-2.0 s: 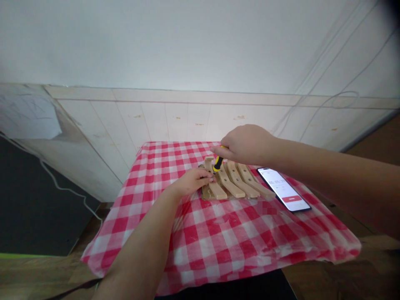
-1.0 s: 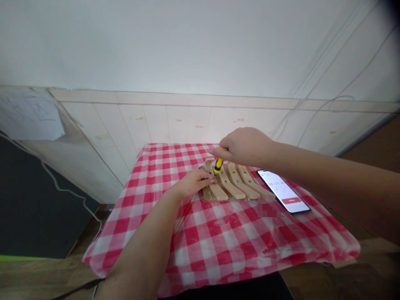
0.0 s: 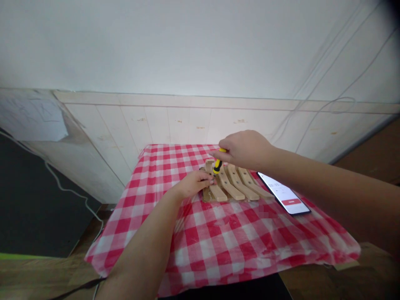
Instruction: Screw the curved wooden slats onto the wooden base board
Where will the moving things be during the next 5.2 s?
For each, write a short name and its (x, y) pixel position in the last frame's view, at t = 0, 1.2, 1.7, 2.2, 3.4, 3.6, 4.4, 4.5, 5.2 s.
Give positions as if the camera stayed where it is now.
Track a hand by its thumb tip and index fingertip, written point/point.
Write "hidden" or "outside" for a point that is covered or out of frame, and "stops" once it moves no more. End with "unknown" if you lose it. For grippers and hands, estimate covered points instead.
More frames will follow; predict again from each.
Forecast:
right hand: (213, 154)/(225, 155) (212, 158)/(222, 158) (211, 156)/(220, 159) (210, 154)/(208, 151) (211, 159)/(210, 154) (214, 160)/(207, 146) (215, 160)/(215, 160) (214, 160)/(214, 159) (213, 161)/(212, 156)

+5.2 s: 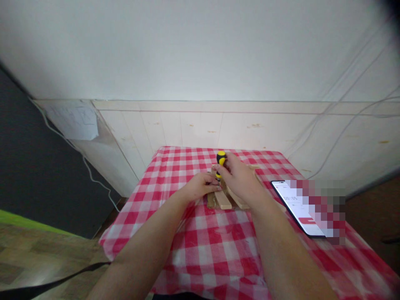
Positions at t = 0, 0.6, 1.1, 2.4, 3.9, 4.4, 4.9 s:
right hand: (217, 165)/(218, 160) (223, 160)/(218, 149) (221, 161)/(216, 151) (221, 161)/(223, 154) (217, 168)/(225, 169) (218, 169)/(223, 167) (218, 170)/(218, 167)

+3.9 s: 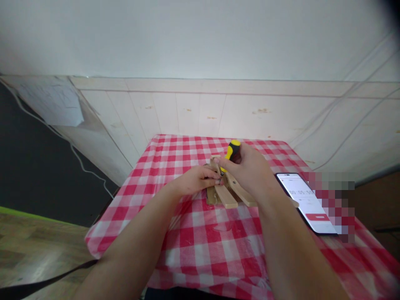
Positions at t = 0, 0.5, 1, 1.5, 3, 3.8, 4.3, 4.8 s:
yellow and black screwdriver: (229, 157) (226, 155) (221, 155) (224, 155) (229, 156) (221, 155) (222, 158) (223, 155)
right hand: (217, 158)/(225, 160) (218, 160)/(224, 158) (218, 161)/(218, 157) (218, 160)/(219, 160) (221, 161)/(221, 160) (215, 162)/(219, 167) stops

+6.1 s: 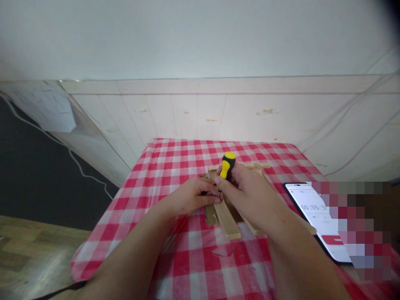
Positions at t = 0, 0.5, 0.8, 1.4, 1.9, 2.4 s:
yellow and black screwdriver: (226, 169) (225, 170) (225, 171) (221, 170) (221, 169) (212, 171)
right hand: (217, 177)/(219, 181) (216, 178)/(223, 178) (220, 176)/(219, 175) (218, 180)/(218, 179) (219, 178)/(216, 172) (210, 187)/(210, 185)

